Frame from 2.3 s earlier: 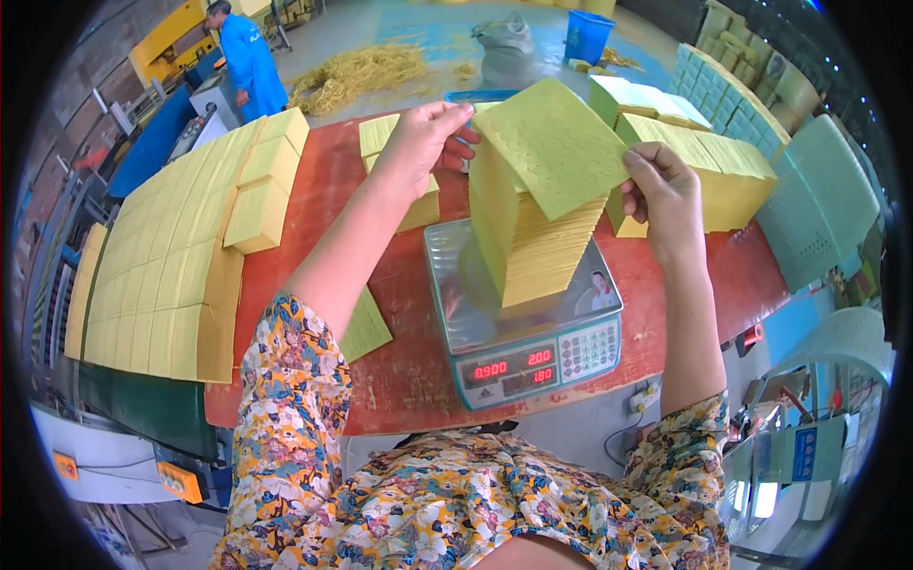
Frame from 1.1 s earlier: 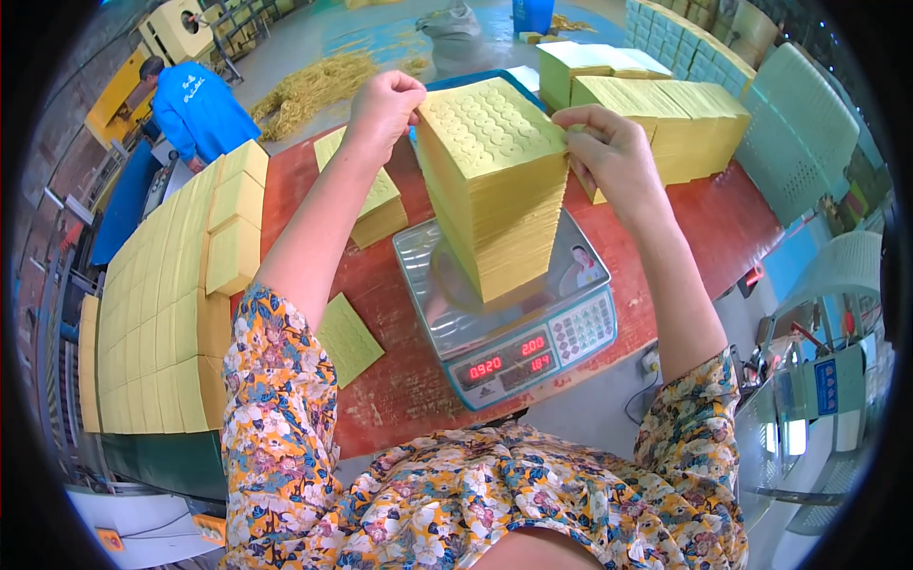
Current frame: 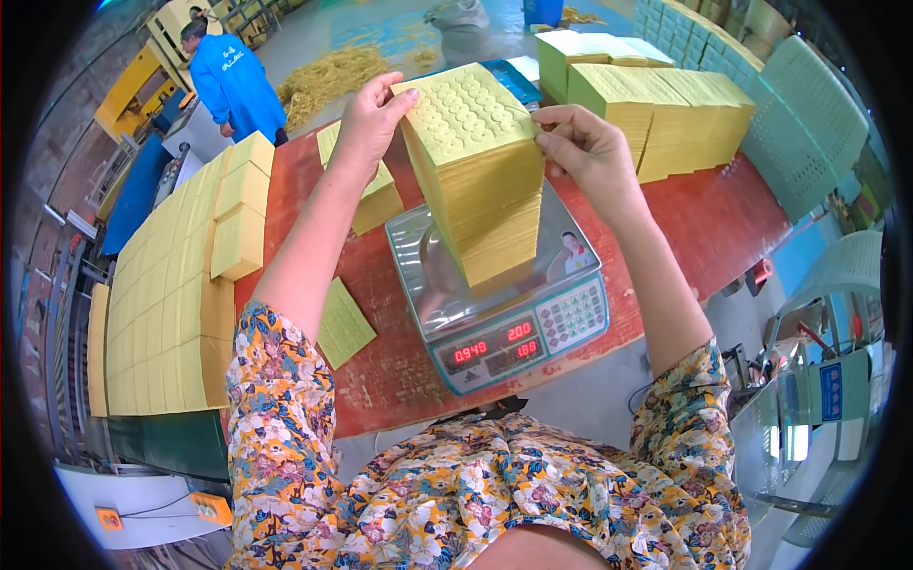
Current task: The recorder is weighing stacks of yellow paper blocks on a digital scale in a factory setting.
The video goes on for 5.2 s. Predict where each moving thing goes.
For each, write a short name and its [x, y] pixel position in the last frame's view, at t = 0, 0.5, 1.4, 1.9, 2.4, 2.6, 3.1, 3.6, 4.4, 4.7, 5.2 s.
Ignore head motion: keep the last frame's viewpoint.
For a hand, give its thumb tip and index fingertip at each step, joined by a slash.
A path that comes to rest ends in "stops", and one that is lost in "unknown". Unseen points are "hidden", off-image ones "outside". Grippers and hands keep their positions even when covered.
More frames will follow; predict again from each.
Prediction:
tall stack of yellow paper: [482, 192] [482, 192] [482, 192] [482, 192] [482, 192] [482, 192] [482, 192] [482, 192] [467, 176] [466, 174] [467, 184]
left hand: [415, 91]/[405, 78] [451, 115]/[420, 84] [478, 169]/[434, 124] [456, 201]/[390, 136] [373, 357]/[366, 344] [383, 353]/[373, 343] [385, 363]/[393, 362] [390, 362]/[401, 369] [411, 84]/[420, 91] [438, 106]/[443, 101] [442, 117]/[456, 140]
right hand: [540, 138]/[535, 124] [558, 126]/[547, 123] [551, 135]/[540, 123] [579, 153]/[564, 139] [593, 170]/[577, 158] [586, 174]/[569, 164] [598, 189]/[587, 173] [625, 215]/[615, 199] [539, 102]/[519, 86] [493, 96]/[464, 92] [439, 138]/[405, 141]

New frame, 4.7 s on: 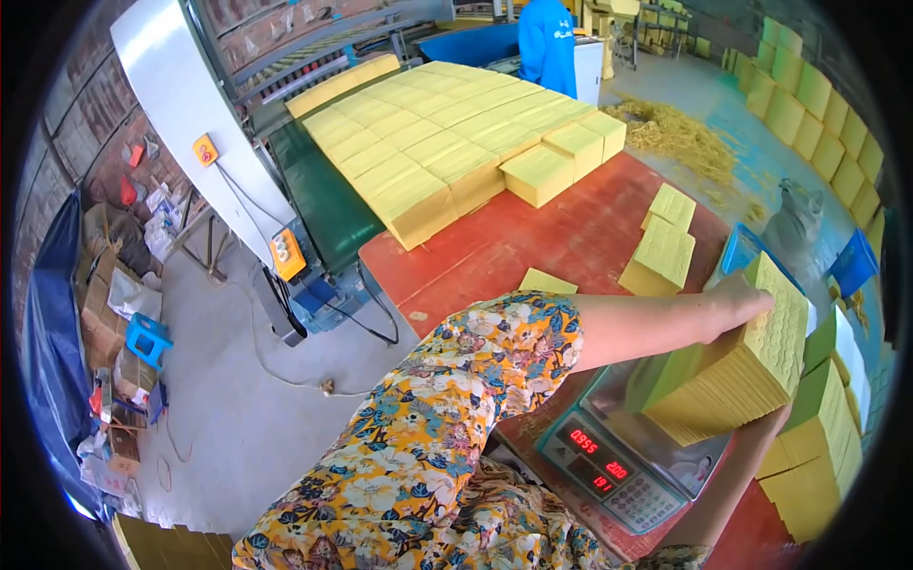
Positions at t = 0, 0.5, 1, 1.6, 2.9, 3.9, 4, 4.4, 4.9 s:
tall stack of yellow paper: [730, 362] [732, 376] [733, 406] [751, 474] hidden hidden hidden hidden hidden
thin bunch of yellow paper sheets: [546, 284] [546, 284] [546, 284] [546, 284] [546, 284] [546, 284] [546, 284] [546, 284] [539, 328]
left hand: [769, 305]/[769, 301] [772, 322]/[749, 335] [765, 327]/[741, 341] [777, 401]/[760, 419] unknown
right hand: [793, 341]/[783, 313] [751, 325]/[733, 296] [726, 471]/[729, 455] [676, 516]/[665, 493] unknown

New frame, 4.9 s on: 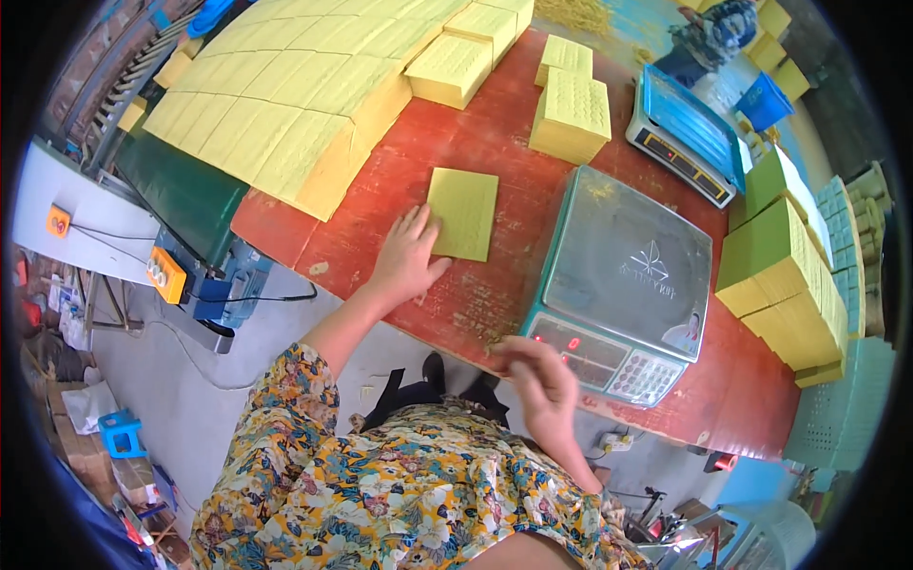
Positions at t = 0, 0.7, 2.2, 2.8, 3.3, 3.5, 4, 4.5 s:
thin bunch of yellow paper sheets: [462, 214] [466, 327] [523, 135] [484, 97] [462, 71] [460, 71] [457, 69] hidden
left hand: [444, 262]/[434, 220] [427, 347]/[436, 313] [465, 52]/[471, 59] [438, 99]/[446, 106] [456, 86]/[465, 100] [452, 87]/[462, 99] [458, 95]/[451, 116] [479, 73]/[475, 52]
right hand: [515, 366]/[508, 344] [454, 363]/[438, 363] [541, 172]/[544, 164] [519, 116]/[514, 116] [497, 55]/[503, 53] [496, 53]/[500, 54] [507, 55]/[506, 61] [511, 66]/[504, 76]

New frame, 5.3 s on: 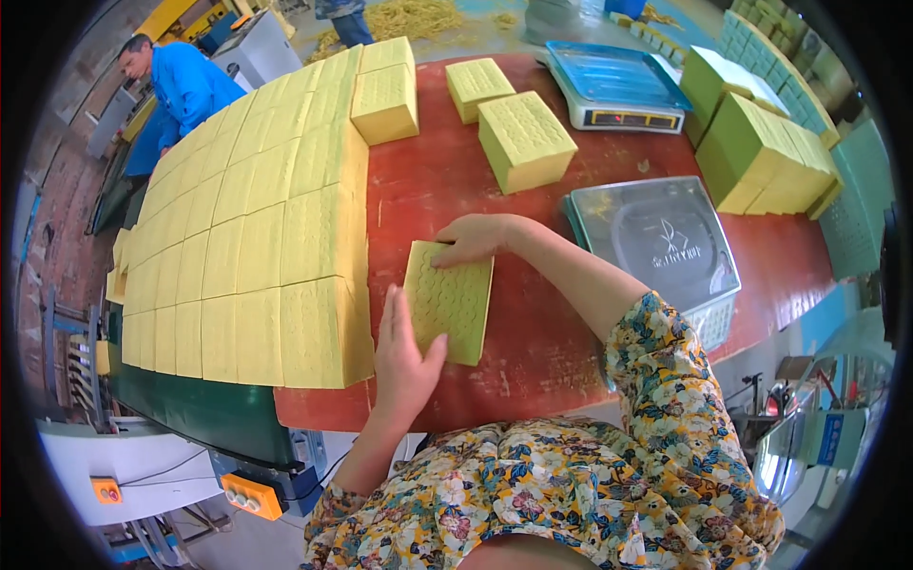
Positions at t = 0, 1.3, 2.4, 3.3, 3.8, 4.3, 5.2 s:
yellow paper block: [448, 302] [661, 378] [755, 266] stops
yellow paper block: [385, 103] [385, 103] [385, 103] [408, 106] [440, 179] [497, 349] [514, 398]
yellow paper block: [387, 57] [387, 57] [387, 57] [398, 57] [416, 111] [451, 243] [521, 308]
left hand: [440, 338]/[402, 292] [553, 356]/[539, 319] [582, 146]/[573, 129] [422, 87]/[389, 71] [467, 165]/[422, 138] [541, 368]/[487, 326] [550, 442]/[516, 399]
right hand: [435, 267]/[441, 253] [684, 376]/[652, 347] [794, 317]/[774, 330] [377, 45]/[386, 32] [397, 103]/[405, 88] [427, 227]/[428, 195] [568, 418]/[543, 411]

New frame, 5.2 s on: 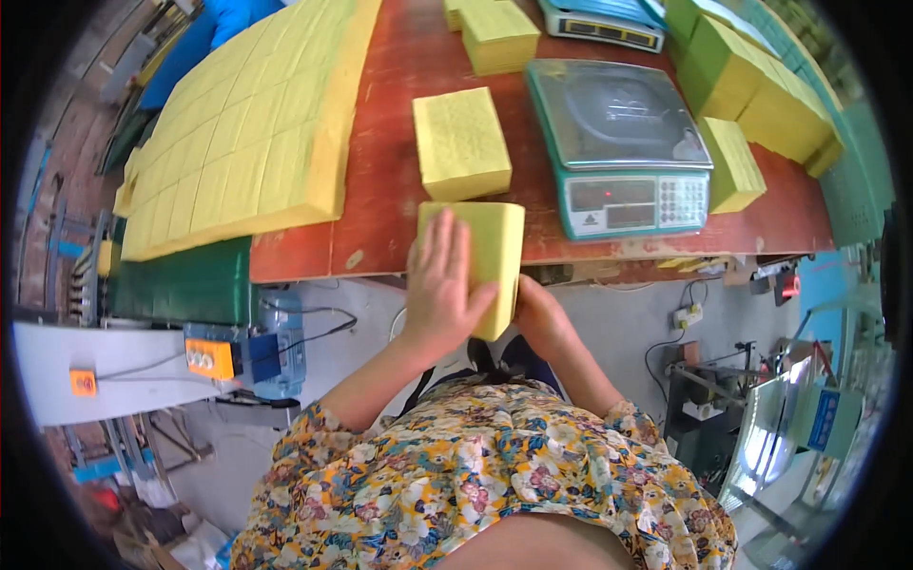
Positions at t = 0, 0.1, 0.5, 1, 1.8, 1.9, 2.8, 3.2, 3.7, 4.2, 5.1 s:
yellow paper block: [474, 266] [481, 268] [621, 111] [633, 113] [636, 100] [636, 100] [636, 100] [636, 100] [636, 100] [636, 100] [605, 150]
yellow paper block: [461, 141] [461, 141] [461, 141] [461, 141] [446, 220] [437, 217] [433, 262] [431, 267] [640, 69] [662, 41] [647, 51]
left hand: [495, 285]/[458, 225] [482, 287]/[440, 230] [597, 101]/[628, 94] [553, 137]/[529, 137] [444, 263]/[481, 221] [429, 255]/[465, 221] [433, 288]/[411, 269] [412, 307]/[424, 286] [557, 42]/[577, 59] [635, 4]/[614, 20] [568, 29]/[589, 46]
right hand: [524, 281]/[499, 275] [549, 293]/[523, 278] [660, 150]/[689, 83] [661, 138]/[652, 87] [466, 170]/[449, 133] [465, 180]/[451, 153] [473, 253]/[477, 239] [515, 257]/[503, 259] [691, 112]/[655, 104] [676, 67]/[655, 68] [695, 87]/[668, 75]

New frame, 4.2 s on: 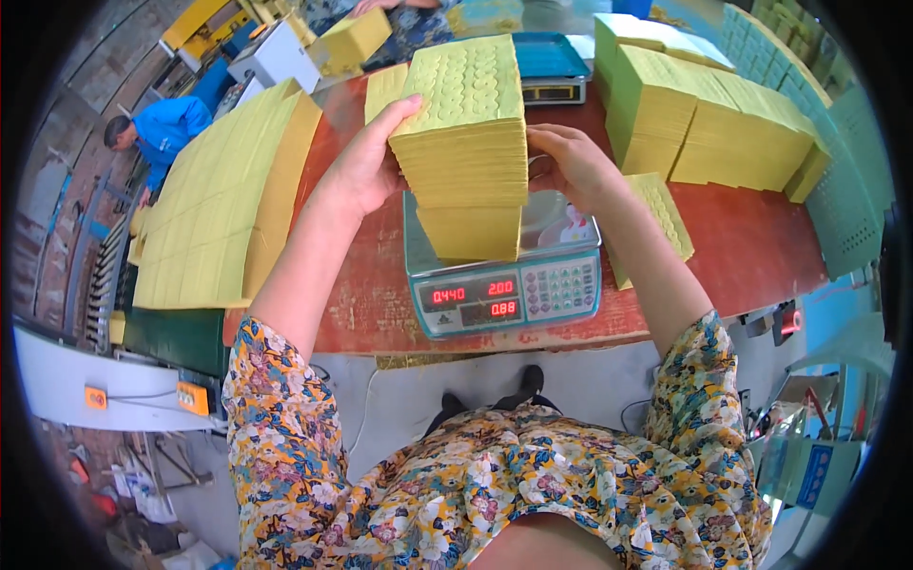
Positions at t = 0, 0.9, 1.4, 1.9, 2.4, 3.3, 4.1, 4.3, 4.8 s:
yellow paper block: [472, 231] [477, 231] [498, 195] [492, 190] stops
yellow paper block: [461, 121] [468, 128] [475, 102] hidden hidden [468, 100] stops
thin bunch of yellow paper sheets: hidden hidden hidden hidden hidden [651, 212] [645, 267] [567, 105] [469, 55]
left hand: [415, 93]/[437, 105] [412, 122]/[452, 127] [429, 116]/[455, 122] [374, 362]/[384, 355] [440, 368]/[450, 356] [644, 260]/[645, 249] [594, 290]/[597, 299] [500, 133]/[505, 161] [421, 67]/[414, 84]
right hand: [528, 130]/[511, 137] [559, 147]/[544, 136] [539, 118]/[518, 123] [617, 355]/[602, 351] [617, 365]/[602, 361] [638, 371]/[626, 365] [676, 302]/[668, 278] [626, 139]/[613, 117] [498, 50]/[509, 32]

